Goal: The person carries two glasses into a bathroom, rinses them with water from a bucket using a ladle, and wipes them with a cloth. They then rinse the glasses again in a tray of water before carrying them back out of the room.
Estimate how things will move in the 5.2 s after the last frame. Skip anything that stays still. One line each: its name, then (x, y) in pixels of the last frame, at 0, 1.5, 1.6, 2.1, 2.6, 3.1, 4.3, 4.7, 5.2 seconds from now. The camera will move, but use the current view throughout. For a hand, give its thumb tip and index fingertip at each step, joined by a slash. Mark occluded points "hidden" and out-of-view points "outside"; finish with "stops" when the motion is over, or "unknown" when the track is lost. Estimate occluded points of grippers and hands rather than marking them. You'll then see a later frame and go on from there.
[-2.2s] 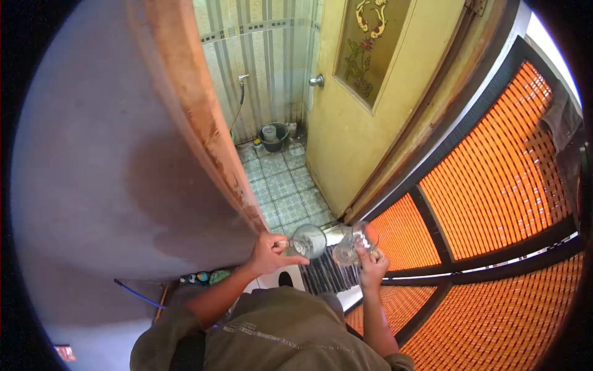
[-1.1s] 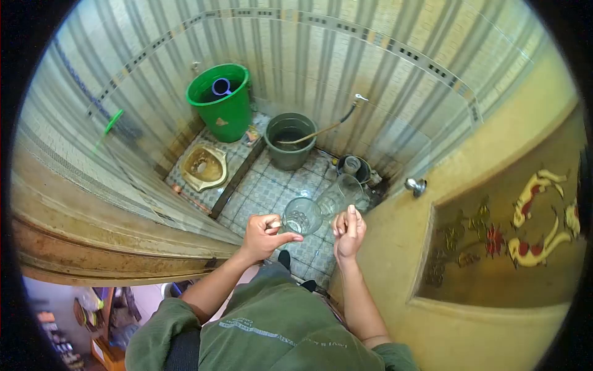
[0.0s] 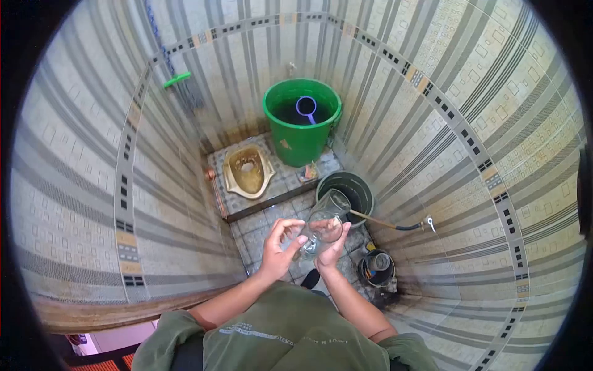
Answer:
clear glass mug: (317, 234) (257, 148) (258, 149) (319, 168) (329, 184) (297, 155) (265, 156) (265, 164) (268, 150)
clear glass mug: (332, 210) (265, 135) (264, 145) (324, 160) (335, 180) (300, 159) (277, 158) (282, 163) (276, 154)
small orange sponge: (309, 172) (309, 172) (309, 172) (309, 172) (309, 163) (289, 145) (249, 133) (253, 145) (254, 142)
left hand: (302, 236)/(299, 221) (251, 155)/(245, 154) (247, 164)/(246, 164) (299, 174)/(297, 172) (308, 167)/(306, 165) (294, 151)/(287, 147) (252, 136)/(249, 138) (251, 140)/(259, 146) (273, 143)/(270, 141)
right hand: (351, 224)/(327, 221) (269, 133)/(270, 146) (265, 135)/(273, 147) (334, 160)/(330, 165) (345, 180)/(340, 182) (308, 153)/(302, 156) (281, 146)/(273, 150) (283, 152)/(274, 155) (281, 146)/(277, 150)

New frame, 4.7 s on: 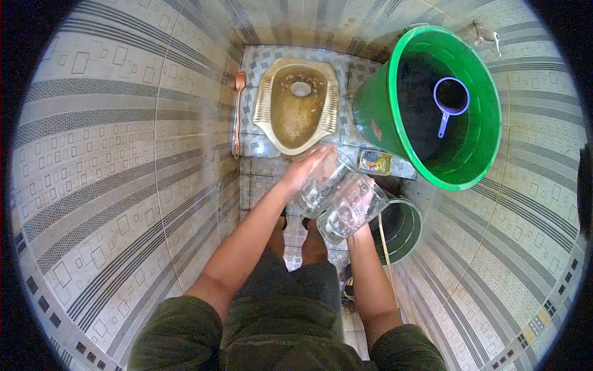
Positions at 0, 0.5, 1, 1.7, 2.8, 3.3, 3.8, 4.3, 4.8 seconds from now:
clear glass mug: (323, 183) (345, 168) (337, 188) (335, 188) (337, 191) (374, 219) (377, 218) (398, 227) (451, 226)
clear glass mug: (351, 210) (353, 190) (347, 204) (351, 215) (344, 208) (377, 238) (380, 236) (390, 247) (448, 240)
small orange sponge: (320, 162) (324, 170) (329, 179) (333, 165) (332, 171) (365, 189) (380, 163) stops
left hand: (321, 144)/(331, 154) (362, 205)/(358, 197) (343, 183)/(331, 176) (335, 171)/(330, 173) (336, 175)/(338, 164) (364, 187)/(362, 183) (387, 196)/(382, 194) (410, 232)/(404, 213) (469, 236)/(467, 225)
right hand: (366, 182)/(348, 177) (371, 181)/(358, 182) (379, 185)/(364, 187) (374, 193)/(357, 188) (375, 191)/(363, 195) (400, 226)/(392, 229) (399, 229)/(394, 228) (412, 237)/(405, 233) (464, 246)/(461, 240)

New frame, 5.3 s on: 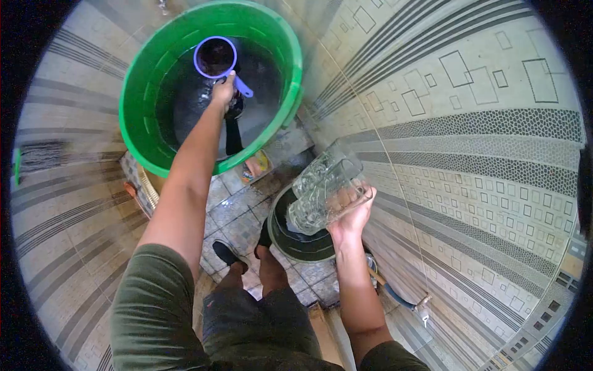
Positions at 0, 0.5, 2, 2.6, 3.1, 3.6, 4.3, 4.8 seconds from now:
clear glass mug: (322, 170) (295, 198) hidden (102, 201) (110, 186) (121, 182) (197, 184) (252, 184)
clear glass mug: (328, 199) (301, 228) hidden (113, 215) (119, 208) (131, 195) (193, 203) (251, 208)
purple plastic ladle: (215, 58) (192, 81) (72, 220) (66, 216) (69, 215) (69, 216) (200, 69) (249, 83)
left hand: (235, 73)/(236, 84) (200, 109)/(192, 103) (91, 246)/(89, 246) (83, 241)/(82, 243) (91, 244)/(88, 243) (88, 249)/(87, 247) (195, 108)/(194, 100) (255, 111)/(240, 118)
right hand: (375, 181)/(355, 180) (336, 206)/(327, 211) (111, 177)/(123, 183) (106, 208)/(114, 205) (107, 196)/(115, 193) (118, 201)/(125, 198) (182, 206)/(195, 205) (237, 204)/(249, 203)

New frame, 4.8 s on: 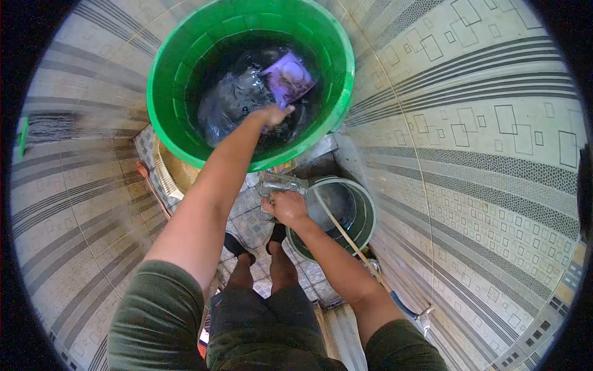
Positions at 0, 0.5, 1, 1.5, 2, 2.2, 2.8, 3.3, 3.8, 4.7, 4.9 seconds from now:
clear glass mug: (282, 184) (254, 195) (160, 188) (131, 164) (127, 172) (125, 169) (135, 158) (145, 148) (132, 195) (139, 352) (140, 358)
clear glass mug: (278, 208) (253, 222) (206, 211) (167, 201) (136, 191) (134, 189) (139, 186) (159, 162) (144, 200) (127, 341) (138, 352)
purple plastic ladle: (288, 79) (259, 60) (144, 111) (132, 149) (129, 159) (131, 155) (137, 142) (121, 157) (194, 62) (274, 91) (274, 91)
left hand: (291, 109)/(273, 113) (233, 81)/(230, 93) (89, 186)/(93, 185) (98, 215)/(95, 213) (103, 215)/(100, 215) (104, 215)/(100, 214) (102, 215)/(99, 211) (100, 227)/(94, 222) (87, 167)/(77, 147) (165, 361)/(132, 343) (153, 367)/(131, 350)
right hand: (264, 202)/(276, 202) (238, 210)/(251, 209) (152, 209)/(165, 206) (127, 193)/(134, 183) (131, 178)/(140, 176) (126, 176)/(134, 173) (131, 177)/(140, 168) (140, 171)/(146, 168) (152, 203)/(168, 197) (127, 339)/(146, 351) (140, 358)/(161, 358)

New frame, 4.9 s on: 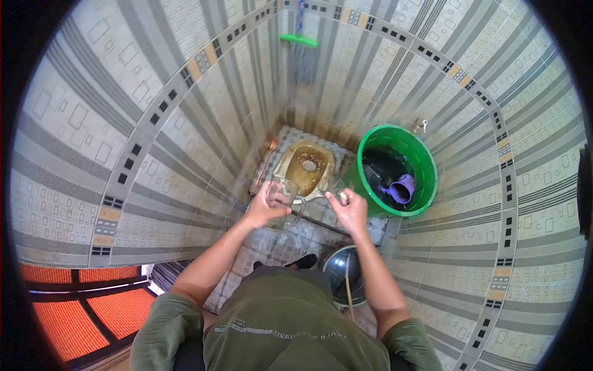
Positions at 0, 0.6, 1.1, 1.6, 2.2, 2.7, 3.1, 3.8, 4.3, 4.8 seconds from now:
clear glass mug: (281, 198) (227, 256) (203, 300) (132, 340) (87, 311) (63, 278) (53, 247) (62, 151) (64, 124) (72, 104)
clear glass mug: (335, 192) (324, 216) (256, 261) (140, 309) (90, 277) (68, 241) (57, 208) (76, 131) (77, 107) (86, 90)
left hand: (287, 209)/(281, 189) (243, 264)/(239, 256) (212, 305)/(204, 287) (139, 342)/(126, 330) (90, 310)/(83, 303) (66, 278)/(61, 270) (58, 248)/(53, 239) (64, 154)/(63, 146) (66, 126)/(66, 119) (74, 104)/(74, 100)
right hand: (331, 194)/(344, 206) (315, 227)/(317, 228) (259, 266)/(282, 261) (145, 314)/(148, 302) (91, 280)/(95, 272) (70, 247)/(74, 245) (58, 214)/(63, 212) (74, 136)/(81, 132) (76, 109)/(81, 106) (86, 91)/(90, 89)

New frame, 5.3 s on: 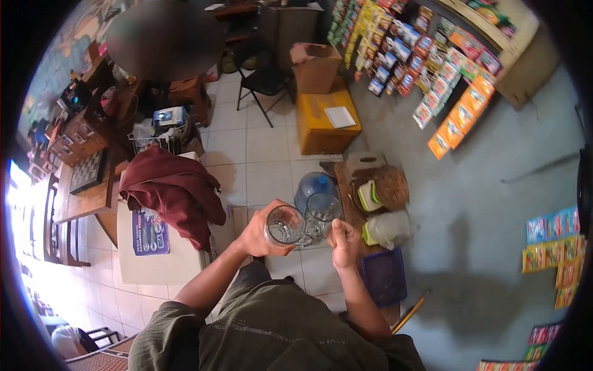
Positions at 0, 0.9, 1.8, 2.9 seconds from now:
clear glass mug: (285, 226) (276, 77) (256, 32) (313, 41)
clear glass mug: (320, 215) (292, 73) (266, 29) (320, 39)
left hand: (293, 247)/(293, 215) (282, 85)/(281, 73) (262, 34)/(258, 31) (303, 43)/(301, 40)
right hand: (337, 221)/(340, 240) (299, 77)/(295, 88) (274, 30)/(270, 36) (327, 38)/(322, 41)

